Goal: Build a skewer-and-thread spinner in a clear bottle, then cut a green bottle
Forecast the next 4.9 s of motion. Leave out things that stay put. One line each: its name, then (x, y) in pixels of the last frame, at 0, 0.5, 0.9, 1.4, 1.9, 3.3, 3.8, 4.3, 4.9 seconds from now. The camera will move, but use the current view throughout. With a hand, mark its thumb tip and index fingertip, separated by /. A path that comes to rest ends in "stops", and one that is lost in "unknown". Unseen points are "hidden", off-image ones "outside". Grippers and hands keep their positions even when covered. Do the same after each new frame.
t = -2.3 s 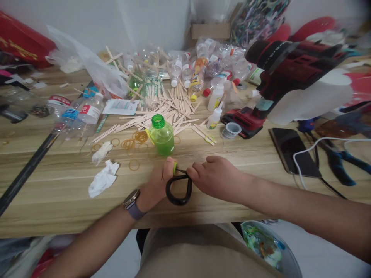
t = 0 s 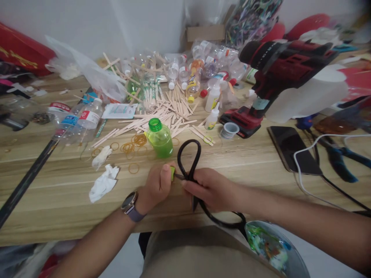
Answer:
black-handled scissors: (198, 189) (186, 177) (183, 189) (195, 183) (202, 194) (196, 194) (195, 191) (216, 176) (203, 168)
yellow-green bottle cap: hidden (174, 169) (172, 170) (171, 171) (168, 174) (171, 168) (173, 168) (164, 161) (172, 164)
right hand: (184, 181)/(185, 195) (190, 179)/(190, 187) (190, 177)/(188, 184) (185, 180)/(187, 193) (177, 178)/(184, 196) (177, 178)/(179, 195) (180, 180)/(181, 194) (195, 169)/(204, 182) (202, 156)/(202, 161)

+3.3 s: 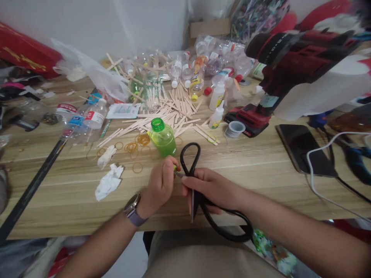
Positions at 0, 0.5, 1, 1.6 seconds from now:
black-handled scissors: (200, 195) (199, 192) (220, 177) (207, 169)
yellow-green bottle cap: (174, 168) (177, 168) (167, 162) (175, 165)
left hand: (169, 161)/(178, 171) (172, 160)/(180, 170) (163, 146)/(172, 161) (171, 148)/(181, 160)
right hand: (180, 178)/(183, 195) (183, 180)/(184, 195) (199, 170)/(208, 183) (206, 156)/(206, 161)

